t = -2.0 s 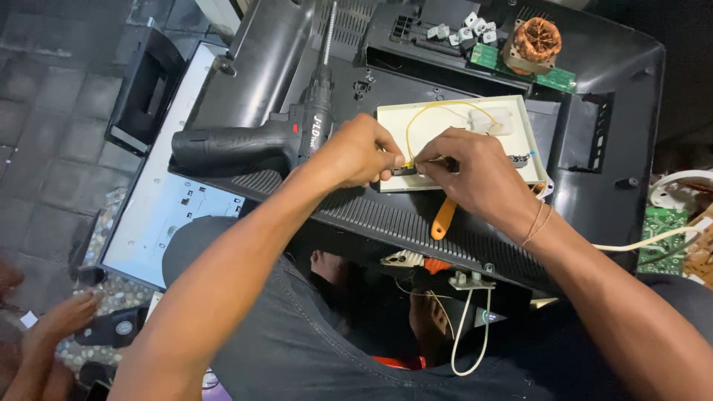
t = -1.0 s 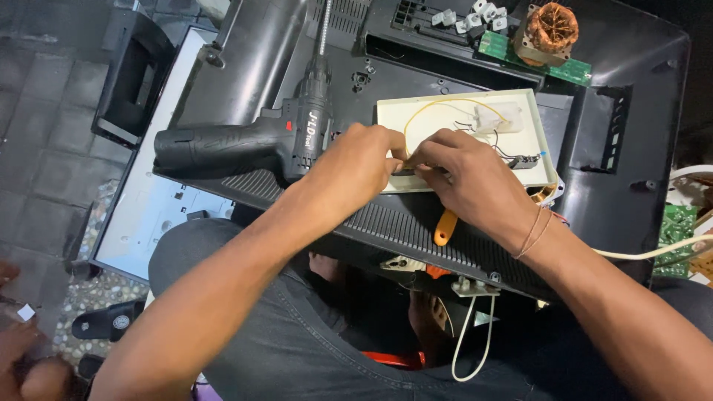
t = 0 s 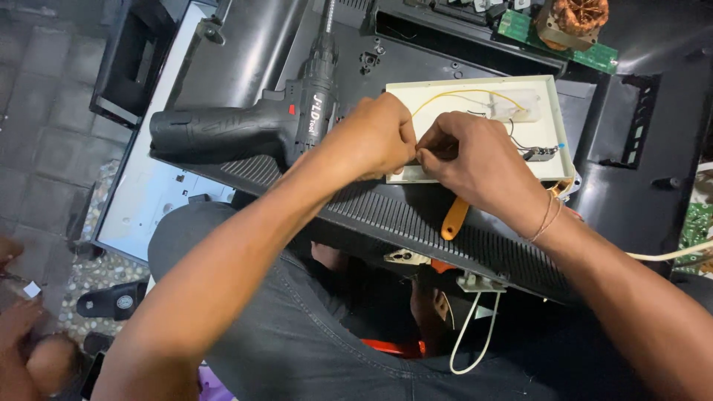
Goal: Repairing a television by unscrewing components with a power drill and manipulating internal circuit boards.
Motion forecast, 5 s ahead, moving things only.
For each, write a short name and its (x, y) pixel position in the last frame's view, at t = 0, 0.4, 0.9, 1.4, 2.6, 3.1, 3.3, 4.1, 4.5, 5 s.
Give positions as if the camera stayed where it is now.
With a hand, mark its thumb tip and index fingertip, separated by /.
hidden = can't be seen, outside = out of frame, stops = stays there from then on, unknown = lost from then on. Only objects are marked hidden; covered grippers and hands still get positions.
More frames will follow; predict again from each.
small yellow strip: hidden hidden (482, 148) hidden (460, 147) (458, 145) (463, 147) (472, 151) (472, 150) (476, 146)
left hand: (405, 149)/(406, 160) (408, 121)/(412, 125) (395, 134)/(414, 128) (423, 125)/(426, 127) (429, 138)/(412, 136) (428, 139)/(414, 135) (424, 138)/(407, 138) (433, 129)/(416, 146) (439, 101)/(443, 125) (459, 137)/(460, 131)
right hand: (418, 157)/(427, 152) (464, 127)/(453, 113) (524, 121)/(518, 110) (476, 145)/(467, 136) (454, 157)/(456, 146) (452, 156)/(454, 145) (448, 157)/(453, 148) (452, 163)/(454, 147) (468, 163)/(457, 144) (498, 148)/(491, 132)

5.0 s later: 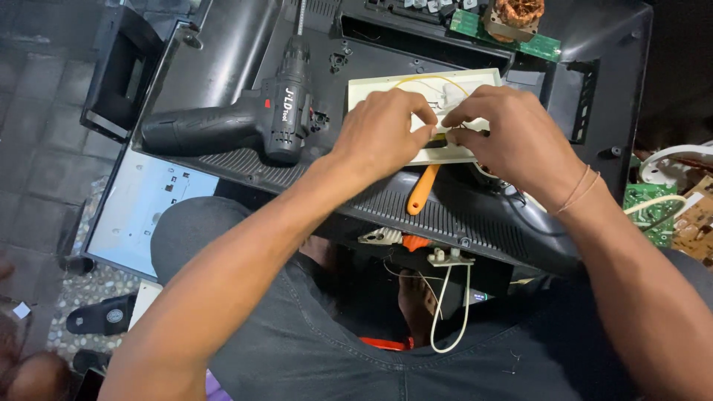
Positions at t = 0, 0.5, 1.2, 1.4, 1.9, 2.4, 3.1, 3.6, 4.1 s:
small yellow strip: (438, 136) (440, 132) (443, 125) (445, 118) (447, 108) (443, 101) (460, 87) (473, 76) (482, 80)
left hand: (424, 130)/(425, 125) (428, 131)/(425, 137) (425, 126)/(429, 128) (428, 120)/(429, 116) (438, 113)/(431, 118) (430, 101)/(428, 106) (448, 89)/(434, 90) (430, 84)/(417, 78) (335, 28)/(349, 41)
right hand: (458, 138)/(451, 124) (453, 139)/(451, 132) (454, 129)/(448, 122) (452, 127)/(449, 116) (452, 120)/(452, 110) (451, 108)/(449, 97) (463, 96)/(460, 94) (491, 82)/(492, 71) (501, 70)/(487, 71)

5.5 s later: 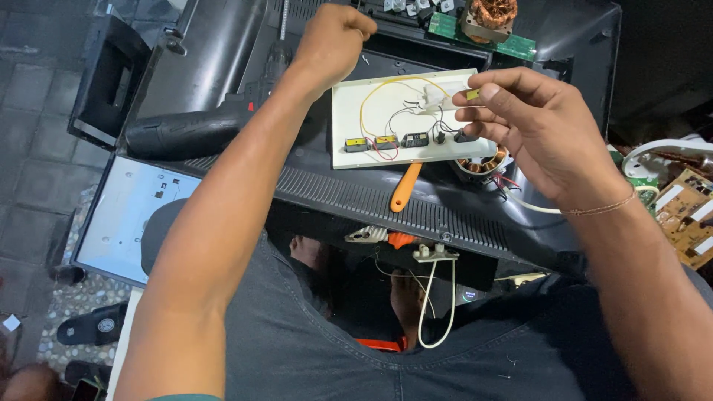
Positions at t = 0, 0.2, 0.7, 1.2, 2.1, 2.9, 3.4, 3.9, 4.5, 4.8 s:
small yellow strip: (472, 95) (478, 94) (446, 116) (428, 125) (422, 129) (411, 142) (413, 140) (413, 141) (424, 140) (423, 140)
left hand: (355, 39)/(371, 30) (352, 32)/(363, 22) (434, 116)/(438, 113) (413, 124)/(417, 129) (399, 119)/(403, 125) (393, 132)/(392, 136) (397, 134)/(396, 137) (397, 135)/(397, 140) (415, 136)/(408, 138) (419, 141)/(413, 138)
right hand: (491, 88)/(473, 82) (493, 88)/(480, 82) (456, 118)/(451, 106) (437, 128)/(433, 120) (439, 131)/(433, 123) (432, 140)/(431, 140) (433, 140)/(432, 137) (433, 143)/(435, 140) (440, 135)/(440, 134) (451, 128)/(445, 122)

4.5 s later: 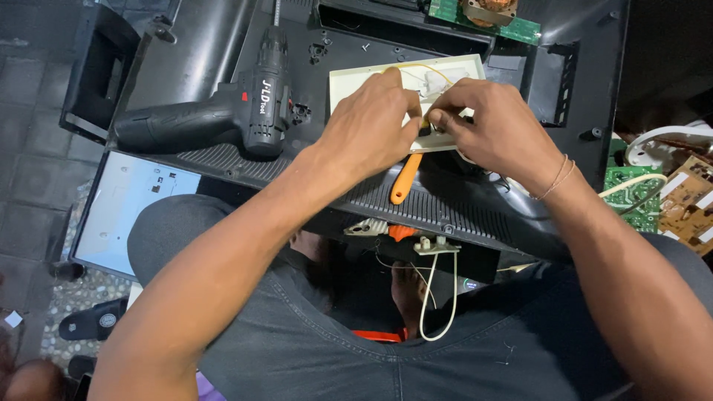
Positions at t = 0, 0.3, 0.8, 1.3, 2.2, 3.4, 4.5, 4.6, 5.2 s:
left hand: (414, 118)/(407, 122) (418, 124)/(412, 122) (410, 112)/(408, 119) (398, 128)/(399, 123) (402, 117)/(403, 118) (402, 118)/(404, 117) (404, 120)/(400, 120) stops
right hand: (441, 117)/(441, 116) (452, 109)/(446, 103) (501, 78)/(495, 65) (438, 129)/(434, 121) (441, 121)/(437, 111) (440, 125)/(439, 115) (422, 126)/(429, 118) (427, 130)/(427, 118) (442, 131)/(433, 117)

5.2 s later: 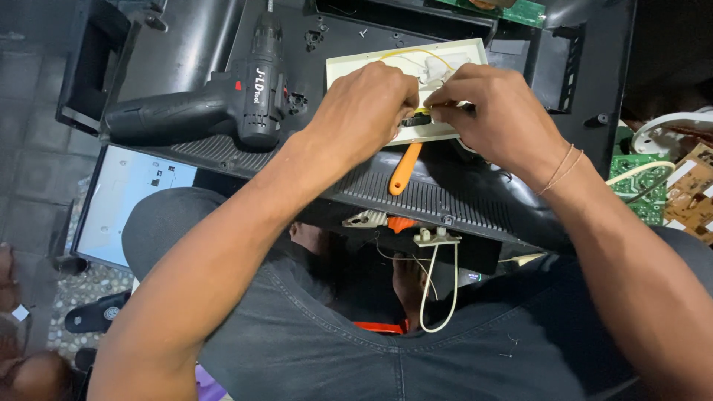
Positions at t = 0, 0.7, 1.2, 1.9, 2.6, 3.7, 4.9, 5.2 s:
left hand: (402, 112)/(402, 108) (401, 109)/(402, 105) (399, 113)/(398, 111) (404, 103)/(404, 104) (405, 112)/(406, 113) (403, 113)/(400, 109) (469, 99)/(461, 98) (445, 106)/(456, 90)
right hand: (443, 116)/(434, 102) (443, 115)/(434, 103) (444, 116)/(434, 102) (446, 115)/(436, 104) (456, 97)/(446, 83) (506, 106)/(502, 83) (500, 105)/(497, 94) (502, 104)/(498, 93)

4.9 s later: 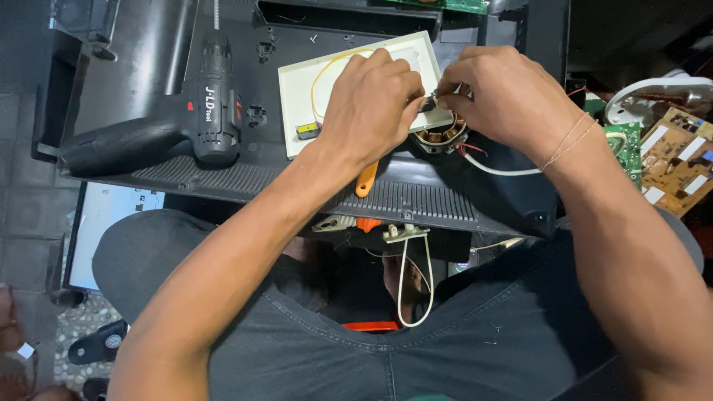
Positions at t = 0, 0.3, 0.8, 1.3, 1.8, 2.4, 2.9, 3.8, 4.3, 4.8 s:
left hand: (421, 98)/(414, 98) (401, 108)/(408, 92) (404, 74)/(395, 81) (401, 95)/(401, 96) (403, 99)/(401, 100) (387, 100)/(380, 97) (390, 105)/(383, 104) (387, 111)/(382, 107) (383, 97)/(380, 97) (373, 64)/(354, 68)

